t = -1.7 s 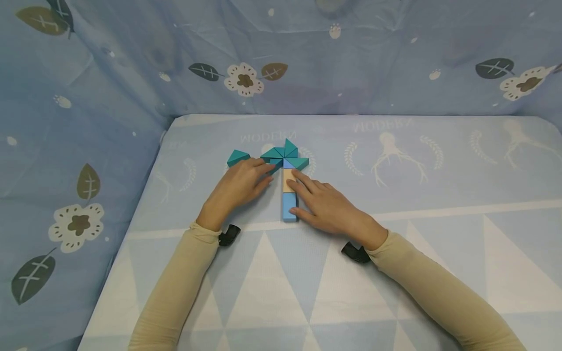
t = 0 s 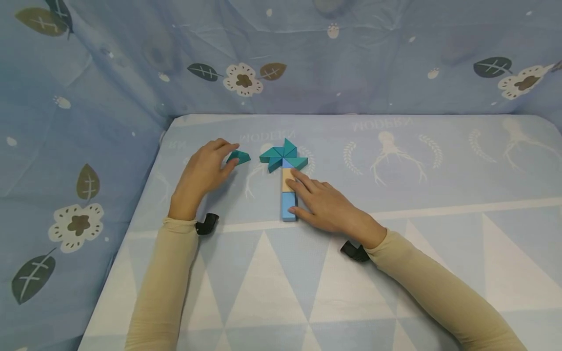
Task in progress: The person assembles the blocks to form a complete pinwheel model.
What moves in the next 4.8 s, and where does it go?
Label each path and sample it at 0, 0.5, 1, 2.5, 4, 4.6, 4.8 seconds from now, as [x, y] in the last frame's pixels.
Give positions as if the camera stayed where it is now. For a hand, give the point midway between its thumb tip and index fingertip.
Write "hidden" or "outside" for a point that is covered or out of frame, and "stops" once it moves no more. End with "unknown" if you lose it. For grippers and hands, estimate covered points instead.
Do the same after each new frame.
teal triangular block: [238, 157] [238, 158] [239, 159] [247, 178] [261, 180] [266, 178] [269, 178]
left hand: [236, 155] [234, 160] [233, 161] [240, 183] [255, 185] [261, 185] [264, 184]

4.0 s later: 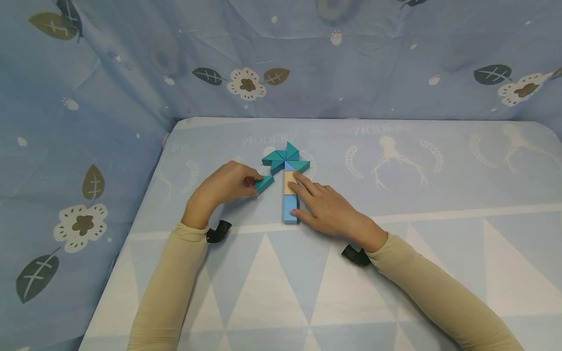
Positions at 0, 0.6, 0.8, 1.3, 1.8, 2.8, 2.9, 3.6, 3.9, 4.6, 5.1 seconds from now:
teal triangular block: [263, 182] [269, 181] [271, 181] [275, 179] [277, 177] [278, 176] stops
left hand: [257, 188] [264, 187] [266, 186] [270, 186] [273, 185] [276, 184] [272, 182] [277, 181] [278, 180] [280, 179] [282, 178]

